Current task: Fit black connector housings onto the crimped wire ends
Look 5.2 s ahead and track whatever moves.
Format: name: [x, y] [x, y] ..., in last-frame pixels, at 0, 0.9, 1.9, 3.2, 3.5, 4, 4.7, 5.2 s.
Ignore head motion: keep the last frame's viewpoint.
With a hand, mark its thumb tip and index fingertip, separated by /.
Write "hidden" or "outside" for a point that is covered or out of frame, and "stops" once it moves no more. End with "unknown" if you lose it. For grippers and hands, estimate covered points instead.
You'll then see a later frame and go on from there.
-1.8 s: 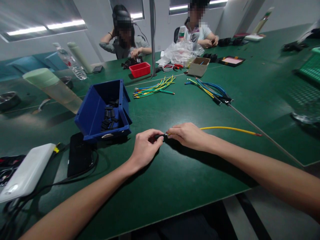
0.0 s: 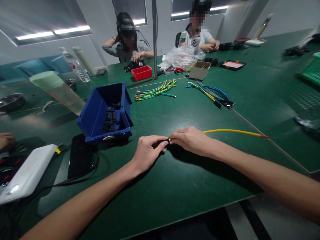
yellow-green wire: [218, 131] [213, 128] [210, 122] [186, 98] [189, 98] [188, 108] [177, 104] [182, 92]
black connector housing: [166, 141] [166, 140] [166, 141] [165, 138] [164, 137] [167, 135] [170, 129] [176, 121]
left hand: [168, 143]/[170, 141] [167, 142]/[171, 138] [166, 144]/[171, 141] [167, 142]/[167, 137] [163, 142]/[167, 136] [168, 139]/[170, 139] [122, 105]/[126, 104] [119, 123]/[122, 120]
right hand: [172, 142]/[171, 143] [171, 142]/[171, 144] [169, 143]/[172, 142] [166, 131]/[167, 133] [165, 131]/[168, 132] [167, 130]/[167, 131] [169, 123]/[165, 115] [176, 115]/[172, 107]

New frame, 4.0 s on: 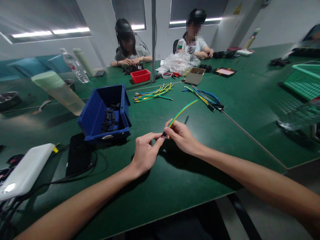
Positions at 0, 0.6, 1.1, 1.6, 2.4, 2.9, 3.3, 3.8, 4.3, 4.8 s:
yellow-green wire: [183, 110] [173, 106] [179, 95] [185, 92] [207, 88] [203, 91] [202, 93] stops
black connector housing: [164, 135] [167, 129] [173, 122] [179, 117] hidden hidden [211, 107] stops
left hand: [164, 138]/[167, 138] [123, 106]/[127, 105] [118, 123]/[121, 120] [119, 118]/[120, 117] [115, 119]/[118, 118] [115, 120]/[118, 120] [116, 119]/[119, 117] [112, 96]/[113, 93] [163, 149]/[168, 148] [161, 151]/[168, 148]
right hand: [164, 130]/[164, 131] [166, 123]/[162, 116] [172, 116]/[169, 109] [179, 113]/[177, 106] [215, 101]/[213, 102] [213, 101]/[215, 100] [178, 118]/[182, 118] [153, 113]/[154, 113] [153, 100]/[152, 97] [141, 95]/[142, 94]

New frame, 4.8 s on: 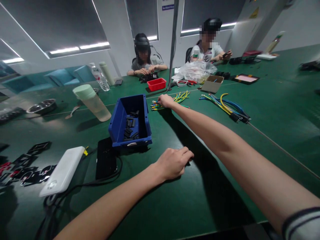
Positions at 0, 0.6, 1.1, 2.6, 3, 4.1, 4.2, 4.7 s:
short blue wire: hidden [168, 102] [205, 129] [199, 135] [198, 136] [198, 136] [198, 137] [200, 139]
black connector housing: [191, 159] [189, 154] [173, 142] [171, 138] [172, 139] [176, 139] [177, 140] [181, 141]
left hand: [184, 162]/[192, 159] [186, 157]/[189, 155] [178, 143]/[177, 142] [173, 140]/[176, 137] [173, 140]/[176, 137] [176, 141]/[181, 140] [178, 142]/[181, 140] [183, 143]/[185, 141]
right hand: [159, 103]/[159, 102] [162, 104]/[159, 101] [187, 132]/[186, 129] [184, 139]/[183, 137] [184, 140]/[183, 138] [185, 141]/[183, 139] [185, 142]/[183, 140] [190, 142]/[186, 141]

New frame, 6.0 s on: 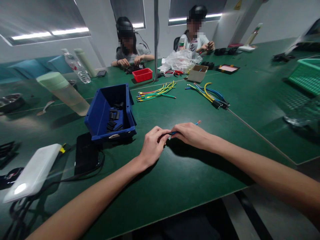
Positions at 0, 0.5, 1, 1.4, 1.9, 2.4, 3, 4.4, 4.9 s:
short blue wire: [184, 130] [181, 125] [181, 127] [183, 129] [179, 125] [173, 118] [172, 119] [175, 119] [177, 115]
black connector housing: [166, 135] [162, 128] [164, 131] [167, 133] [164, 130] [158, 127] [158, 127] [165, 132] [169, 132]
left hand: [169, 136]/[172, 133] [163, 130]/[165, 126] [165, 132]/[168, 129] [170, 135]/[171, 132] [167, 132]/[167, 128] [162, 128]/[160, 124] [161, 128]/[160, 124] [167, 133]/[167, 135] [171, 135]/[172, 136]
right hand: [173, 136]/[173, 136] [174, 129]/[177, 128] [174, 131]/[178, 131] [172, 134]/[177, 134] [174, 130]/[179, 128] [184, 110]/[182, 108] [183, 108]/[181, 107] [186, 105]/[187, 111] [170, 123]/[170, 124]

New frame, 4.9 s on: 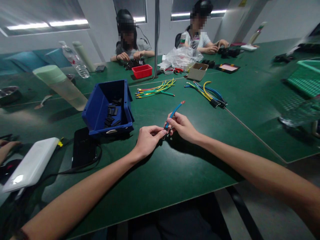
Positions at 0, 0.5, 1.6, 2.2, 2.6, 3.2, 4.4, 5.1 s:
short blue wire: [174, 112] [174, 112] [176, 108] [190, 99] [201, 94] [212, 88] hidden hidden
black connector housing: [166, 129] [165, 128] [167, 127] [179, 114] [189, 105] hidden hidden hidden
green-yellow wire with yellow sleeve: hidden hidden hidden hidden hidden hidden [154, 69] [189, 87]
left hand: [167, 131]/[169, 132] [168, 131]/[167, 132] [167, 126]/[166, 131] [159, 83]/[159, 87] [153, 92]/[154, 90] [147, 89]/[150, 88] [148, 84]/[148, 81] [177, 98]/[179, 96]
right hand: [166, 120]/[167, 121] [167, 120]/[166, 122] [165, 126]/[166, 112] [182, 107]/[182, 99] [194, 97]/[198, 91] [215, 96]/[214, 90] [175, 98]/[175, 109] [181, 92]/[177, 98]

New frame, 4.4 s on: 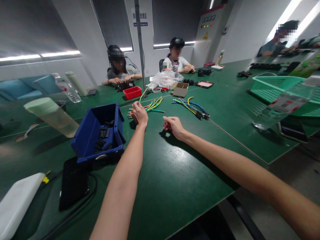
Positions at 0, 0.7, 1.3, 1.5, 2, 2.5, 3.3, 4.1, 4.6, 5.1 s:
green-yellow wire with yellow sleeve: [143, 93] [175, 106] [174, 110] [177, 110] [180, 110] [182, 110] [181, 114] [173, 118] stops
left hand: [139, 105]/[139, 103] [166, 116]/[168, 114] [155, 129]/[156, 125] [156, 129]/[156, 128] [161, 130]/[159, 129] [160, 130]/[159, 130] [159, 132]/[158, 132] [101, 118]/[99, 119] [112, 132]/[110, 132] [110, 134]/[108, 133]
right hand: [164, 116]/[166, 126] [169, 111]/[166, 115] [168, 113]/[169, 116] [164, 119]/[165, 120] [162, 123]/[164, 125] [163, 124]/[164, 126] [161, 129]/[163, 127] stops

